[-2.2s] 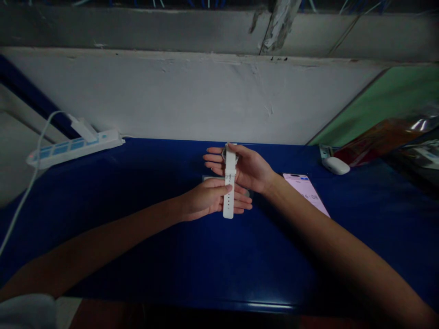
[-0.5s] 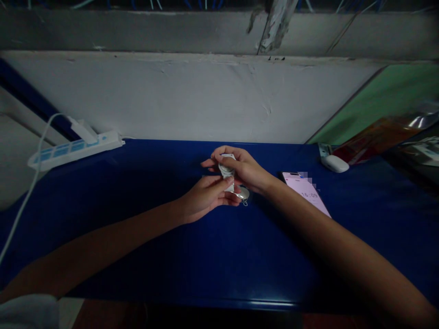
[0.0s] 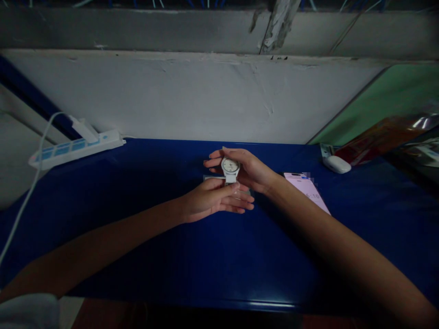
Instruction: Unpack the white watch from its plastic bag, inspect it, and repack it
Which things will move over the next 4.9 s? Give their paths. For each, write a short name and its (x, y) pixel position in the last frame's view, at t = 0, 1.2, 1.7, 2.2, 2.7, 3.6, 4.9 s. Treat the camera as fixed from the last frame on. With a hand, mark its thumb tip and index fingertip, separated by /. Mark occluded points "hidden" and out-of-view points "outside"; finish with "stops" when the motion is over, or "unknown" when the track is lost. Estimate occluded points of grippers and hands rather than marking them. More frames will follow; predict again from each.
white wristwatch: (230, 168) (229, 171) (224, 163) (237, 180) (252, 184) (240, 184) hidden
left hand: (242, 186)/(247, 190) (240, 184)/(244, 198) (228, 170)/(229, 181) (229, 200)/(231, 172) (226, 195)/(227, 177) (227, 195)/(229, 177) (226, 201)/(228, 174)
right hand: (219, 148)/(212, 157) (228, 135)/(210, 154) (225, 147)/(214, 150) (254, 190)/(243, 176) (266, 191)/(258, 185) (255, 195)/(240, 190) (254, 193)/(249, 180)

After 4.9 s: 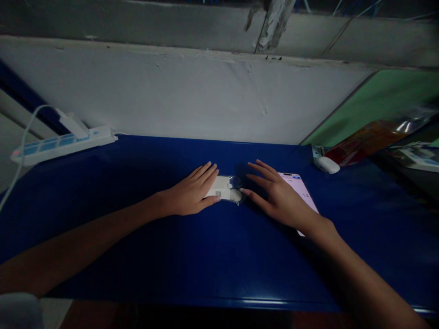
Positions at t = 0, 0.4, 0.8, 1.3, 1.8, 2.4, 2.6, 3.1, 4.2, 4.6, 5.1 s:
clear plastic bag with white card and tag: (222, 187) (222, 186) (221, 187) (221, 187) (220, 187) (220, 188) (220, 188) (223, 188) (230, 193) (227, 191) (224, 188)
left hand: (219, 200)/(221, 173) (219, 198)/(220, 172) (221, 198)/(221, 174) (221, 198)/(220, 174) (221, 198)/(219, 174) (220, 197)/(220, 174) (220, 197)/(222, 175) (222, 200)/(224, 176) (220, 211)/(223, 173) (219, 209)/(221, 173) (218, 207)/(221, 170)
right hand: (246, 192)/(241, 179) (244, 191)/(238, 182) (235, 207)/(227, 182) (240, 204)/(231, 180) (237, 207)/(227, 182) (232, 214)/(223, 185) (227, 216)/(220, 185) (245, 188)/(230, 174) (242, 184)/(237, 169) (235, 184)/(227, 171) (232, 209)/(231, 166)

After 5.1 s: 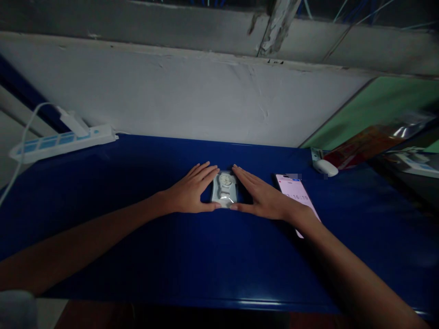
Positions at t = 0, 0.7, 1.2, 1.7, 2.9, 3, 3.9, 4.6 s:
white wristwatch: (226, 182) (227, 184) (228, 184) (232, 186) (233, 186) (233, 186) (235, 184) hidden
left hand: (218, 208)/(222, 171) (219, 213)/(222, 174) (219, 214)/(221, 174) (213, 192)/(222, 173) (218, 201)/(218, 174) (218, 202)/(218, 174) (219, 192)/(218, 176) (215, 200)/(218, 174)
right hand: (233, 210)/(232, 167) (235, 211)/(233, 169) (235, 211)/(234, 171) (243, 189)/(245, 186) (245, 203)/(239, 171) (245, 203)/(239, 171) (248, 192)/(235, 182) (245, 186)/(239, 171)

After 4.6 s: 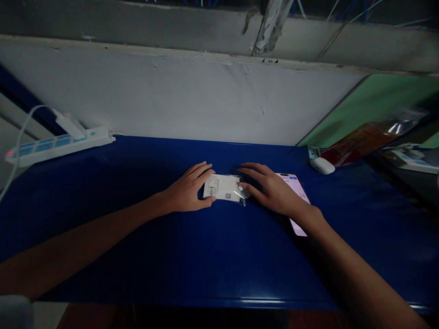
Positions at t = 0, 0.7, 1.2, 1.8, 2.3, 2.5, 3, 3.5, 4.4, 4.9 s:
white wristwatch: hidden hidden hidden hidden hidden hidden hidden (236, 187) (250, 177) (247, 199)
right hand: (242, 185)/(236, 171) (241, 204)/(235, 172) (240, 202)/(237, 170) (238, 186)/(228, 174) (245, 185)/(233, 180) (242, 188)/(235, 185) (237, 194)/(230, 179) (240, 191)/(233, 184) (251, 176)/(248, 176) (261, 149)/(256, 164)

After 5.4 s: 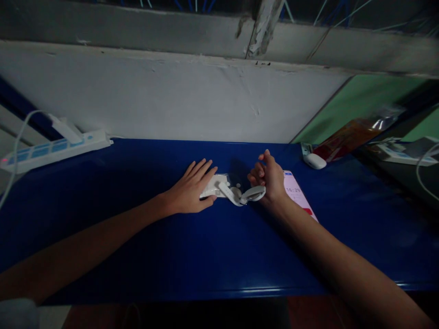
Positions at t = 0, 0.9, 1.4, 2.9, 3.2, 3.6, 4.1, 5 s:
white wristwatch: (250, 195) (223, 157) (223, 164) (220, 161) (220, 158) (222, 160) (220, 160) (218, 161)
left hand: (214, 196)/(217, 169) (228, 176)/(233, 185) (231, 183)/(239, 194) (225, 181)/(236, 192) (224, 176)/(231, 186) (225, 176)/(233, 185) (229, 186)/(237, 193) (227, 186)/(236, 193)
right hand: (268, 142)/(262, 158) (215, 136)/(205, 139) (213, 150)/(202, 152) (220, 145)/(198, 158) (222, 145)/(203, 152) (215, 139)/(213, 150) (212, 154)/(200, 155) (220, 142)/(199, 157)

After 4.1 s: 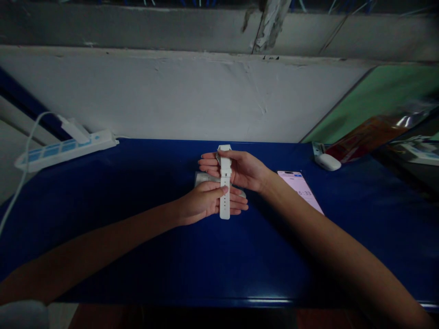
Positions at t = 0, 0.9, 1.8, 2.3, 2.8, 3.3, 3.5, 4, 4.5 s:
white wristwatch: (224, 161) (223, 161) (234, 151) (219, 168) (224, 172) (225, 172) (225, 171) (225, 167) (226, 179)
left hand: (233, 188)/(242, 195) (231, 188)/(241, 195) (210, 163)/(235, 182) (233, 185)/(237, 187) (236, 191)/(241, 195) (235, 190)/(242, 197) (235, 187)/(241, 196) (233, 180)/(240, 192) (225, 190)/(230, 171)
right hand: (216, 154)/(204, 155) (224, 142)/(202, 158) (230, 125)/(224, 143) (208, 160)/(206, 168) (219, 140)/(205, 160) (230, 130)/(201, 153) (232, 129)/(201, 154) (225, 132)/(203, 149) (240, 187)/(227, 177)

